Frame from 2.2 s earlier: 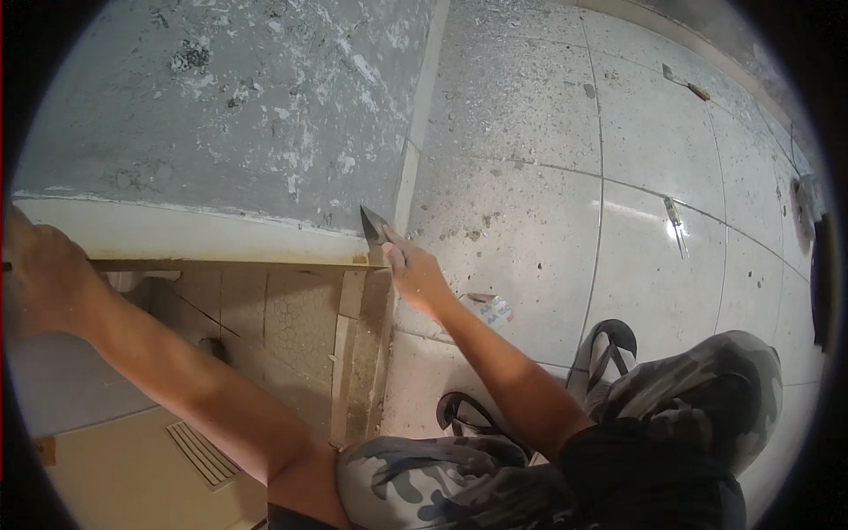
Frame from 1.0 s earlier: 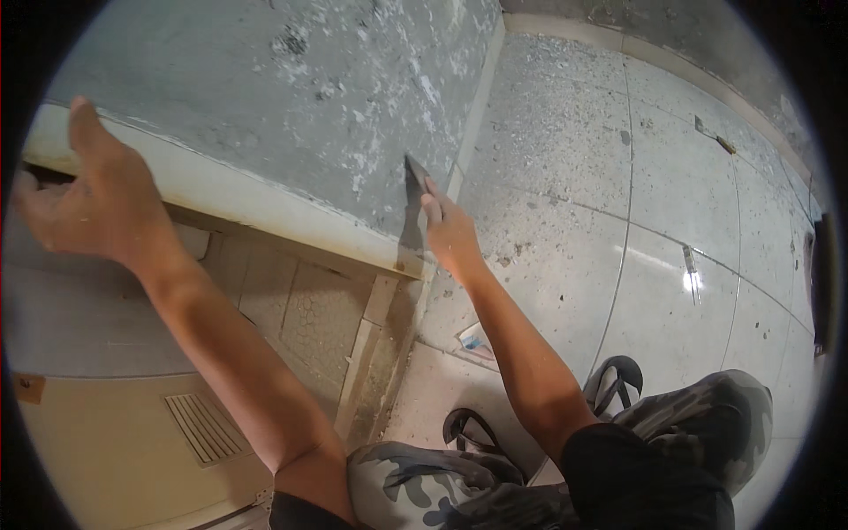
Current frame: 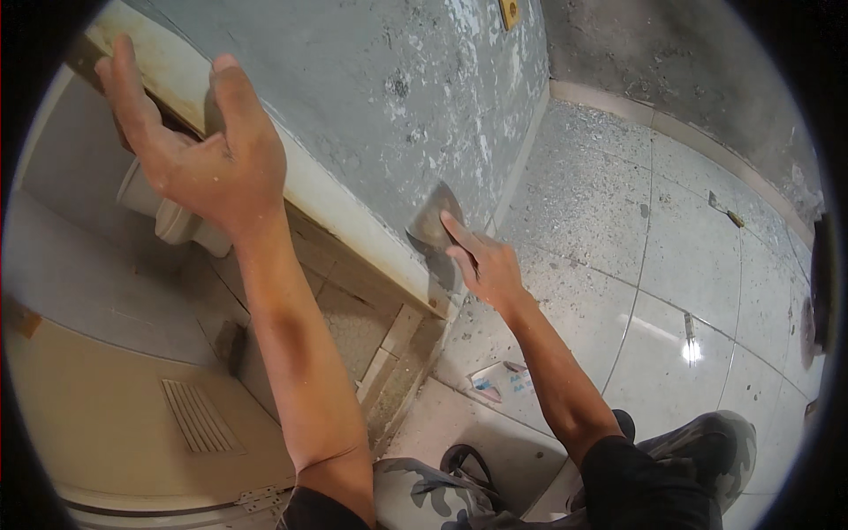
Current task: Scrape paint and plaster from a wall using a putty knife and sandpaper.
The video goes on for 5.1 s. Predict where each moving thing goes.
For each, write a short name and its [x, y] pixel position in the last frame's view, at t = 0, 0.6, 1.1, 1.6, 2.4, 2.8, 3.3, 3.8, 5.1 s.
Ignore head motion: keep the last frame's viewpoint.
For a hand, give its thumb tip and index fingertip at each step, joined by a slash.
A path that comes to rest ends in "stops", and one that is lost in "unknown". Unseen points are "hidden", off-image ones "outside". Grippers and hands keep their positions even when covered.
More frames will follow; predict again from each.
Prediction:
wide putty knife with yellow handle: [447, 229] [417, 199] [415, 195] [418, 187] [359, 89] [335, 81] [375, 86] [342, 27] [377, 105]
left hand: [224, 49]/[130, 42] [208, 58]/[112, 60] [203, 58]/[110, 67] [216, 56]/[120, 62] [131, 131]/[105, 71] [143, 134]/[128, 45] [124, 190]/[115, 56] [132, 193]/[119, 62] [112, 178]/[111, 64]
right hand: [443, 241]/[439, 203] [432, 223]/[425, 183] [431, 222]/[424, 180] [430, 213]/[423, 174] [385, 138]/[373, 90] [379, 112]/[369, 70] [393, 126]/[383, 84] [378, 71]/[370, 33] [395, 139]/[386, 94]

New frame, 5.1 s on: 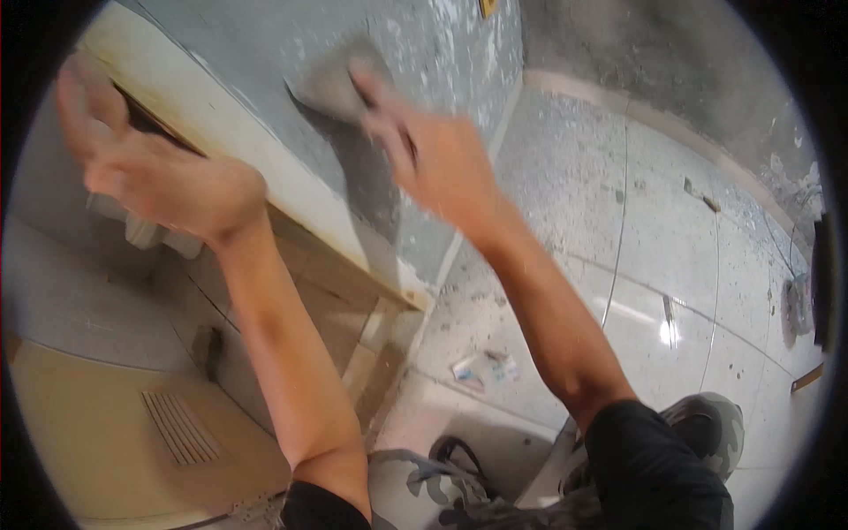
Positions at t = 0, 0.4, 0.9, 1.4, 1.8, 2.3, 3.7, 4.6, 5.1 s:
wide putty knife with yellow handle: [354, 97] [308, 25] [267, 7] outside outside outside [352, 17] [369, 17] outside
right hand: [372, 131]/[363, 85] [345, 68]/[331, 28] [317, 47]/[304, 1] [316, 4]/outside [319, 17]/outside outside [376, 16]/[375, 4] [394, 11]/[388, 1] outside

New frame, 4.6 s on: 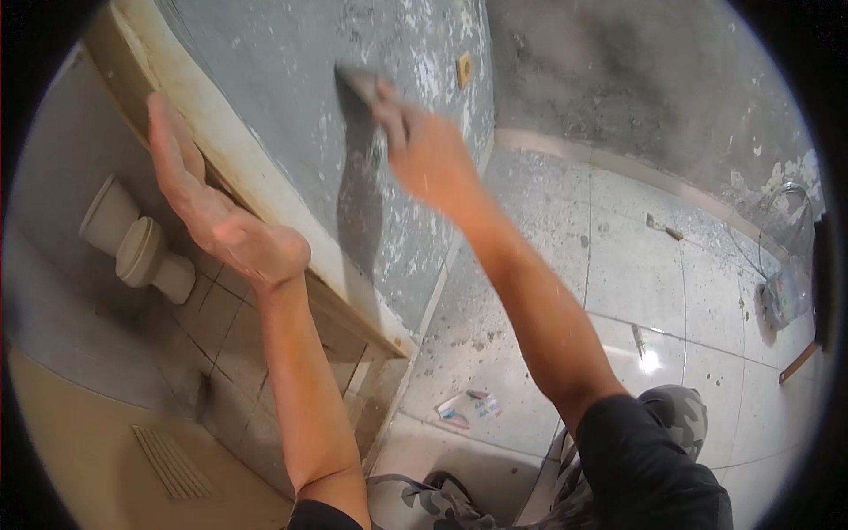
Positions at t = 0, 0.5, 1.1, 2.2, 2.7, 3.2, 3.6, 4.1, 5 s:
wide putty knife with yellow handle: [370, 91] [410, 42] [394, 79] [496, 312] [478, 334] [477, 337] [475, 338] [441, 239] [121, 41]
folded piece of sandpaper: [468, 408] [468, 408] [468, 408] [468, 408] [468, 408] [466, 409] [555, 319] [544, 218] [350, 110]
left hand: [211, 237]/[160, 101] [202, 223]/[146, 99] [207, 219]/[158, 93] [462, 90]/[454, 80] [446, 355]/[424, 355] [500, 351]/[472, 356] [487, 359]/[470, 368] [424, 261]/[432, 267] [114, 93]/[138, 83]
right hand: [392, 91]/[386, 77] [410, 66]/[407, 59] [408, 90]/[410, 82] [492, 318]/[502, 303] [470, 384]/[475, 380] [465, 414]/[466, 410] [522, 309]/[519, 314] [542, 208]/[529, 204] [337, 137]/[333, 103]

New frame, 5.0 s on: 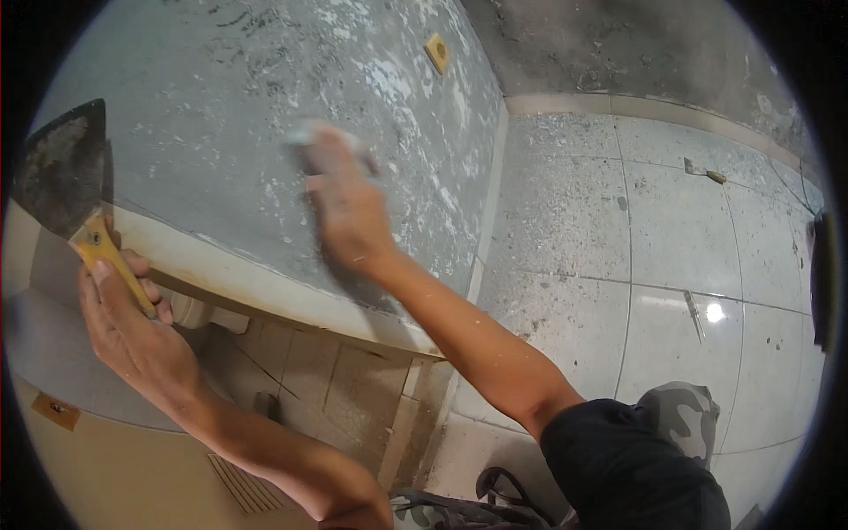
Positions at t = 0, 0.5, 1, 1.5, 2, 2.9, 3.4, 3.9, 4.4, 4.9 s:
wide putty knife with yellow handle: [82, 212] [87, 235] [188, 197] [291, 323] [321, 349] [438, 466] [406, 381] [282, 282] [259, 269] [277, 265]
folded piece of sandpaper: [329, 150] [315, 167] [350, 187] [403, 208] [443, 230] [467, 241] [452, 223] [423, 227] [468, 266] [480, 287]
left hand: [98, 261]/[116, 230] [97, 274]/[109, 217] [146, 239]/[157, 214] [191, 232]/[187, 246] [179, 310]/[200, 313] [433, 447]/[403, 446] [384, 401]/[372, 400] [275, 336]/[280, 335] [262, 328]/[257, 324] [269, 322]/[264, 316]
right hand: [321, 184]/[308, 151] [300, 207]/[294, 156] [357, 225]/[353, 187] [403, 238]/[398, 210] [429, 250]/[425, 233] [481, 239]/[471, 229] [430, 236]/[437, 242] [394, 245]/[392, 206] [436, 279]/[430, 274] [457, 302]/[457, 292]

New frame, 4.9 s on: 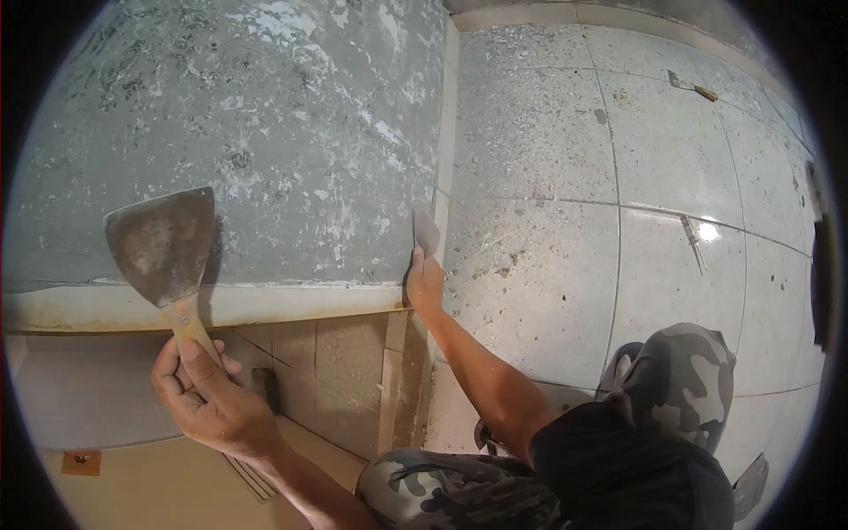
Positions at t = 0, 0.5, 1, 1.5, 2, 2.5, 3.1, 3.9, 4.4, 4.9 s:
wide putty knife with yellow handle: [172, 281] [178, 287] [163, 283] [169, 285] [183, 287] [206, 283] [132, 310] [145, 302] [141, 306] [145, 300]
folded piece of sandpaper: [424, 231] [393, 194] [351, 207] [389, 200] [429, 209] [421, 203] [312, 258] [333, 250] [368, 260] [363, 269]
left hand: [175, 351]/[175, 341] [178, 350]/[180, 339] [178, 346]/[182, 337] [171, 349]/[175, 339] [184, 354]/[188, 341] [194, 350]/[198, 336] [151, 380]/[158, 364] [163, 365]/[163, 355] [160, 376]/[160, 362] [162, 370]/[163, 355]
right hand: [404, 250]/[404, 237] [382, 224]/[379, 221] [361, 230]/[358, 239] [381, 219]/[379, 211] [409, 213]/[411, 206] [395, 213]/[393, 218] [338, 283]/[332, 249] [331, 281]/[334, 244] [364, 287]/[365, 274] [371, 289]/[372, 280]

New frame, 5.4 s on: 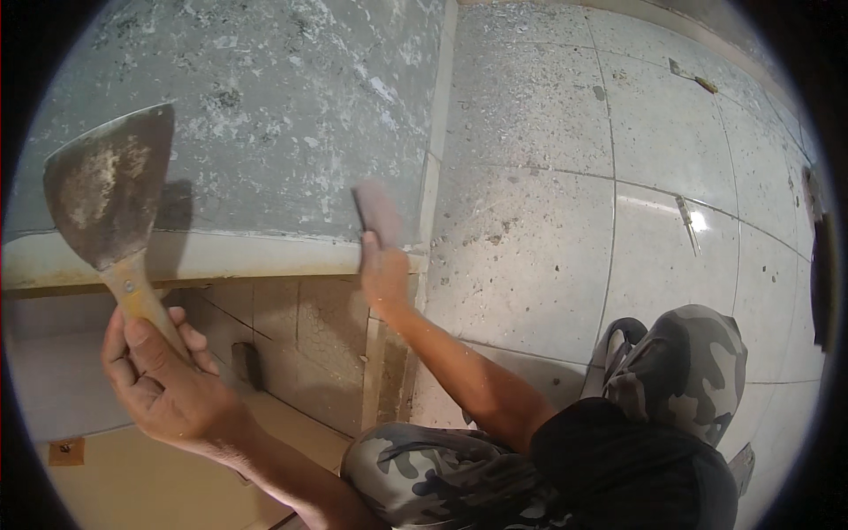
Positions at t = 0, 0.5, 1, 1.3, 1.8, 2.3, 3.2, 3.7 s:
wide putty knife with yellow handle: [117, 238] [70, 302] [61, 293] [76, 281] [110, 260] [167, 225] [159, 216] [180, 207]
folded piece of sandpaper: [378, 212] [203, 197] [200, 216] [408, 236] [334, 161] [328, 131] [324, 99] [376, 109]
left hand: [133, 315]/[135, 298] [106, 372]/[105, 358] [100, 374]/[99, 356] [107, 364]/[104, 348] [129, 333]/[125, 323] [154, 308]/[159, 288] [143, 304]/[149, 281] [162, 288]/[166, 270]
right hand: [381, 233]/[376, 243] [231, 237]/[209, 189] [244, 239]/[222, 195] [388, 250]/[382, 218] [336, 184]/[325, 164] [334, 155]/[325, 140] [337, 126]/[334, 119] [380, 127]/[377, 136]

